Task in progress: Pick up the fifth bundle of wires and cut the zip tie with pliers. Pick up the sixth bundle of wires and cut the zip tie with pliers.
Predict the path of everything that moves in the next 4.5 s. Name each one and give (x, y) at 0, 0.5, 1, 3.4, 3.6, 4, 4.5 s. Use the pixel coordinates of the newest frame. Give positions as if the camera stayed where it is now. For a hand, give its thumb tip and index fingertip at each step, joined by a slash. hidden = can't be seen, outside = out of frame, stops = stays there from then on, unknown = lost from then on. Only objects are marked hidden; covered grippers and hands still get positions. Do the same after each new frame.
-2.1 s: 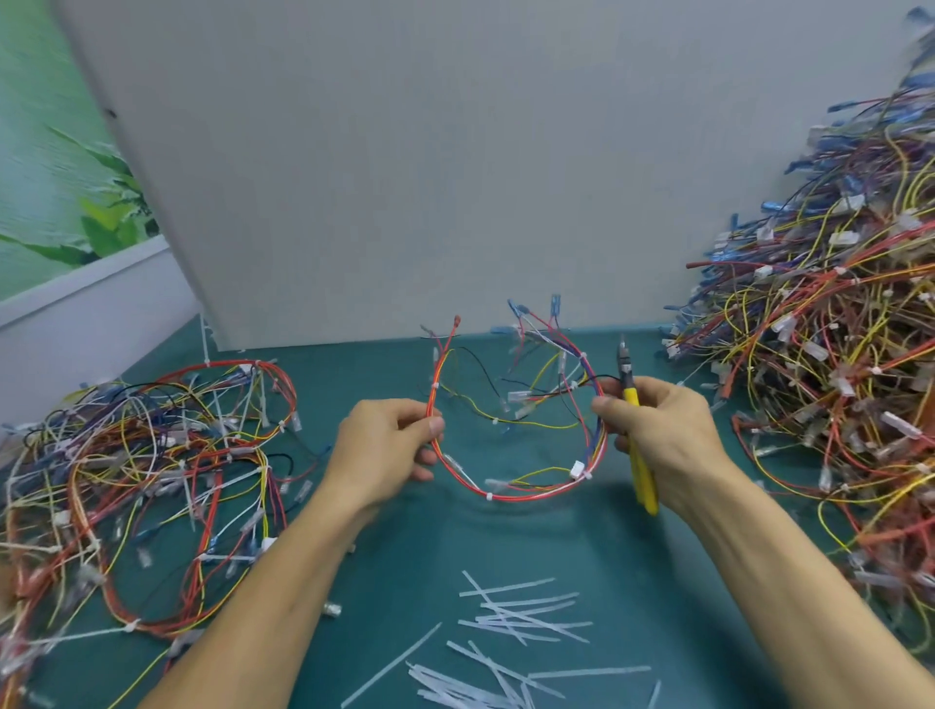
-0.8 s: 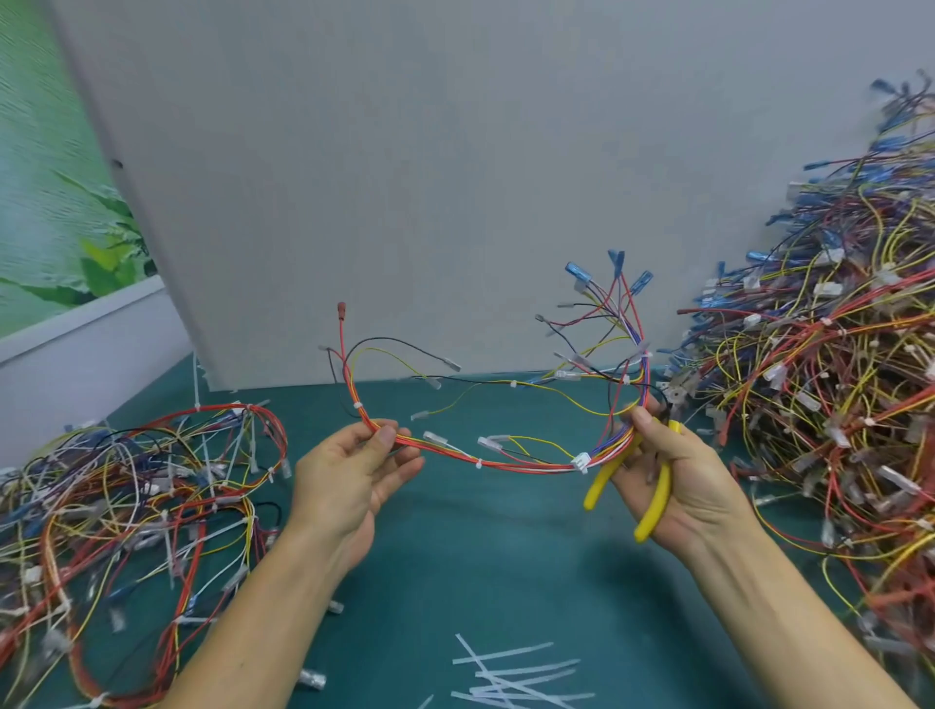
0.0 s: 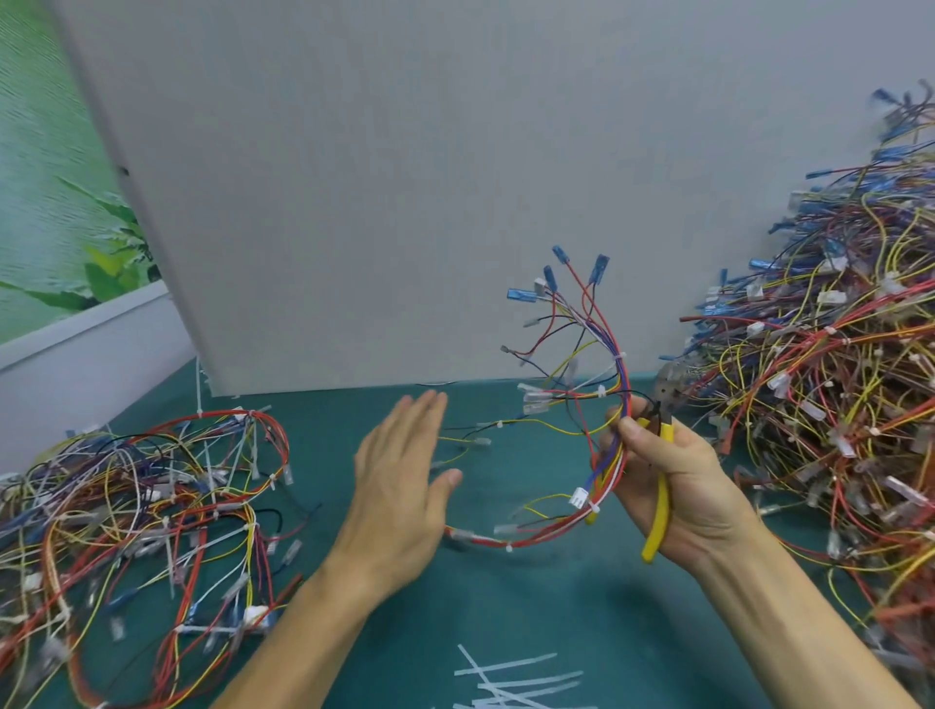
yellow-handled pliers: (662, 439) (632, 443) (617, 458) hidden hidden (546, 547) (541, 543)
red and multicolored wire bundle: (577, 509) (558, 516) (538, 511) hidden hidden hidden hidden
left hand: (452, 465)/(443, 386) (495, 485)/(509, 472) (544, 546)/(519, 505) unknown
right hand: (612, 428)/(613, 404) (585, 433)/(595, 415) (568, 434)/(589, 430) unknown

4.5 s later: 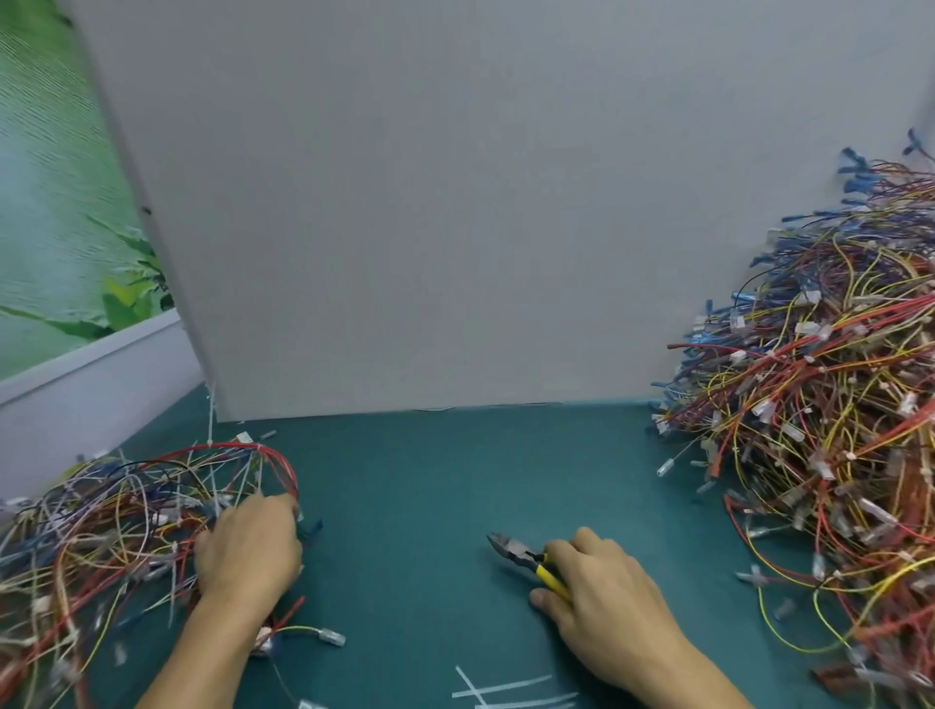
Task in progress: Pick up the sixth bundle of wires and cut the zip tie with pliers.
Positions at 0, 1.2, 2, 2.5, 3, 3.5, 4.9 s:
yellow-handled pliers: (538, 566) (537, 564) (539, 561) (506, 478) (652, 422) (627, 504) (667, 464)
multicolored wire bundle with white zip ties: (260, 453) (319, 472) (409, 486) (460, 505) (545, 445) (532, 533) (527, 478)
left hand: (278, 534)/(297, 512) (360, 470)/(333, 530) (402, 511)/(425, 498) (437, 520)/(463, 513) (422, 550)/(413, 446) (272, 552)/(302, 499) (405, 458)/(409, 444)
right hand: (525, 574)/(545, 562) (522, 575)/(543, 559) (525, 569)/(545, 555) (467, 472)/(490, 515) (629, 394)/(624, 413) (586, 491)/(590, 503) (637, 435)/(658, 422)

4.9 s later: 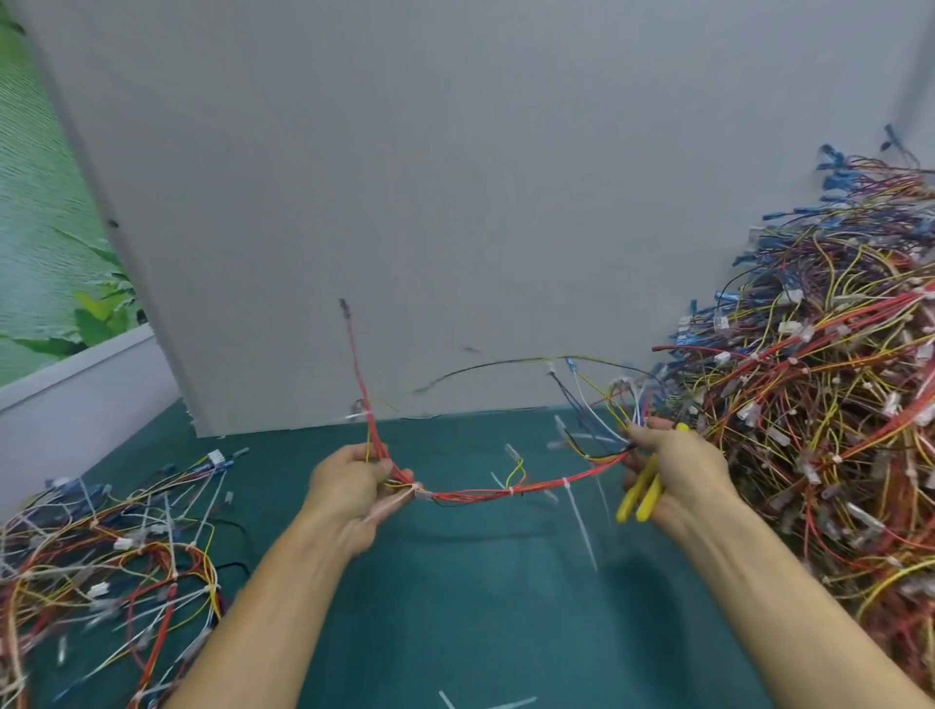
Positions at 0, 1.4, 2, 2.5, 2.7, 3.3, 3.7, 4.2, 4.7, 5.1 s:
yellow-handled pliers: (653, 471) (549, 553) (529, 547) (669, 500) (632, 515) (611, 534) (607, 522) (611, 524) (610, 518) (596, 532)
multicolored wire bundle with white zip ties: (511, 490) (517, 582) (510, 577) (541, 575) (543, 571) (515, 568) (544, 549) (544, 553) (537, 518) (527, 570)
left hand: (387, 472)/(391, 458) (513, 589)/(502, 557) (490, 591)/(495, 581) (529, 617)/(526, 587) (536, 581)/(541, 568) (495, 557)/(498, 560) (512, 578)/(532, 565) (540, 548)/(550, 539) (519, 508)/(536, 516) (518, 560)/(530, 552)
right hand: (623, 442)/(643, 427) (560, 570)/(554, 550) (542, 584)/(543, 557) (644, 517)/(662, 520) (631, 543)/(621, 523) (593, 561)/(607, 549) (600, 535)/(603, 533) (604, 527)/(607, 529) (603, 532)/(617, 527) (595, 545)/(610, 543)

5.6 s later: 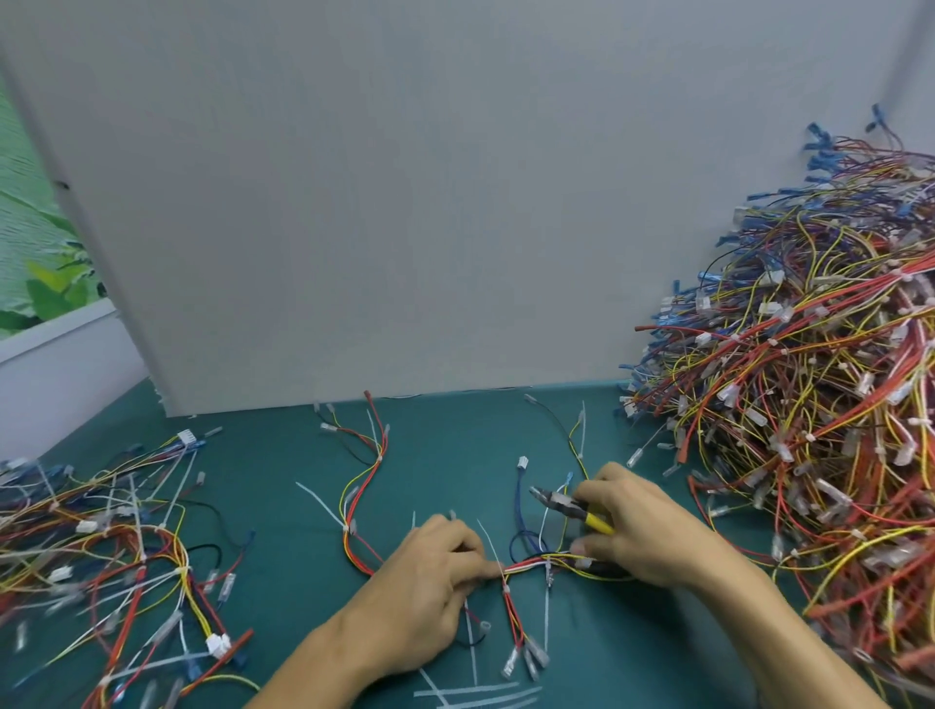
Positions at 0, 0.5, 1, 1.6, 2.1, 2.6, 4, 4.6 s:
yellow-handled pliers: (581, 515) (560, 533) (566, 575) (555, 589) (548, 555) (543, 551) (588, 506) (581, 590)
multicolored wire bundle with white zip ties: (507, 569) (505, 554) (478, 598) (462, 616) (489, 584) (430, 546) (455, 544) (458, 551)
left hand: (482, 563)/(514, 556) (528, 583)/(522, 537) (443, 547)/(481, 528) (413, 498)/(432, 484) (479, 557)/(488, 555) (515, 593)/(533, 589) (531, 584)/(516, 591) (506, 558)/(502, 583)
right hand: (563, 540)/(580, 523) (554, 559)/(559, 532) (576, 607)/(570, 583) (566, 599)/(556, 587) (541, 581)/(555, 567) (533, 572)/(547, 559) (572, 532)/(581, 516) (613, 608)/(609, 582)

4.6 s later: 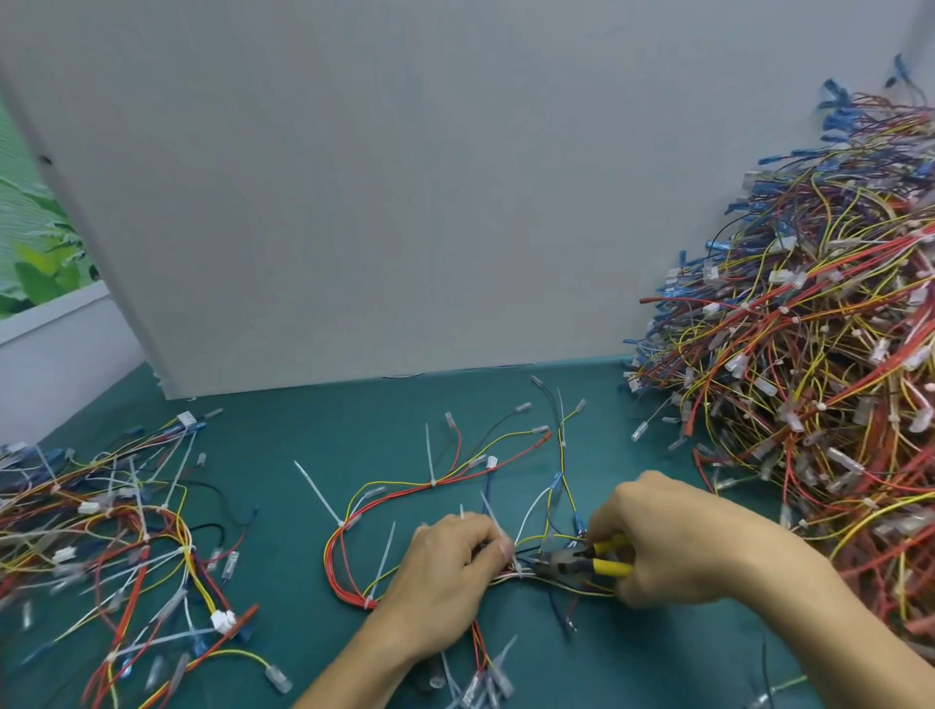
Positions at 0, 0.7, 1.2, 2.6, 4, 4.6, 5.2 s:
yellow-handled pliers: (584, 563) (576, 560) (570, 567) (541, 590) (512, 554) (545, 557) (527, 567)
multicolored wire bundle with white zip ties: (460, 526) (463, 527) (461, 528) (477, 561) (445, 569) (486, 563) (454, 571)
cut white zip tie tails: hidden hidden hidden hidden (387, 465) (464, 580) (444, 521)
left hand: (509, 533)/(505, 558) (512, 531)/(507, 558) (511, 531)/(504, 559) (486, 550)/(476, 572) (415, 475)/(435, 488) (468, 580)/(484, 569) (460, 535)/(449, 555)
right hand: (618, 580)/(613, 555) (605, 561)/(615, 546) (599, 571)/(615, 558) (579, 593)/(597, 572) (504, 564)/(526, 561) (558, 563)/(573, 565) (564, 558)/(576, 562)

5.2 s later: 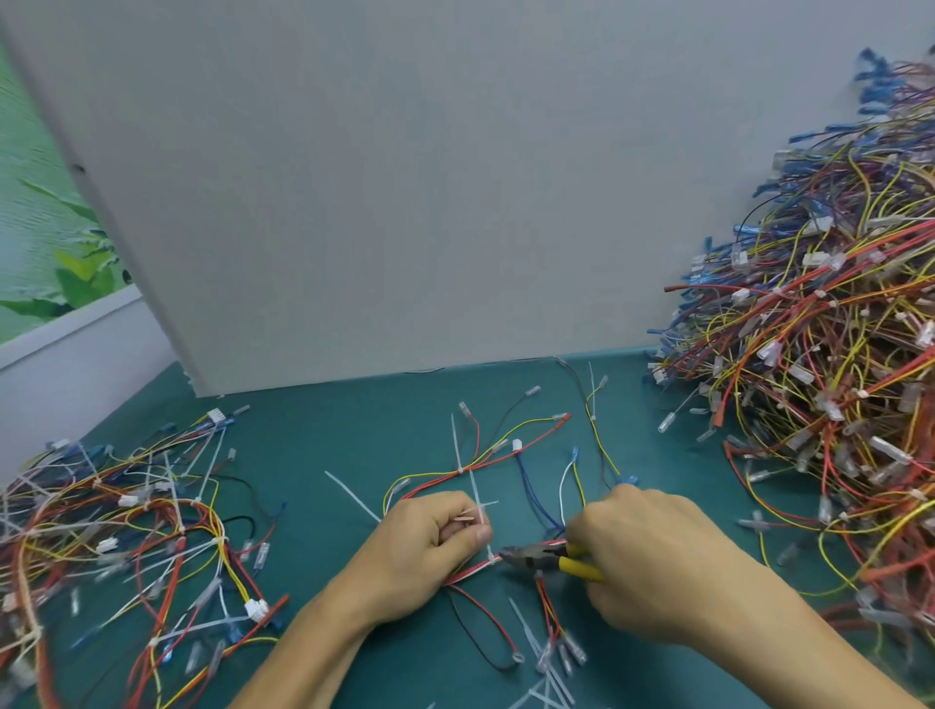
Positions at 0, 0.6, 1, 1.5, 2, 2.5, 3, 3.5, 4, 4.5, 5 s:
yellow-handled pliers: (555, 558) (548, 555) (545, 556) (544, 553) (544, 551) (560, 561) (584, 561) (573, 532) (526, 512) (548, 498) (556, 512)
multicolored wire bundle with white zip ties: (482, 563) (478, 564) (477, 566) (475, 567) (475, 567) (478, 573) (497, 578) (499, 548) (497, 541) (518, 532) (522, 572)
cut white zip tie tails: (470, 513) (471, 513) (471, 512) (469, 510) (468, 510) (425, 456) (467, 513) (460, 544) (473, 533) (483, 560) (487, 538)
left hand: (487, 526)/(476, 546) (488, 528)/(480, 547) (489, 528)/(479, 547) (487, 526)/(479, 547) (487, 525)/(477, 547) (433, 474)/(417, 498) (477, 559)/(465, 546) (472, 552)/(473, 559) (487, 557)/(498, 541) (516, 536)/(512, 524) (507, 561)/(504, 569)
right hand: (593, 550)/(605, 554) (579, 542)/(576, 539) (576, 543)/(566, 537) (579, 531)/(561, 528) (573, 530)/(558, 535) (610, 545)/(594, 553) (646, 543)/(640, 549) (588, 529)/(601, 529) (503, 536)/(527, 533) (517, 537)/(528, 523) (528, 538)/(553, 519)

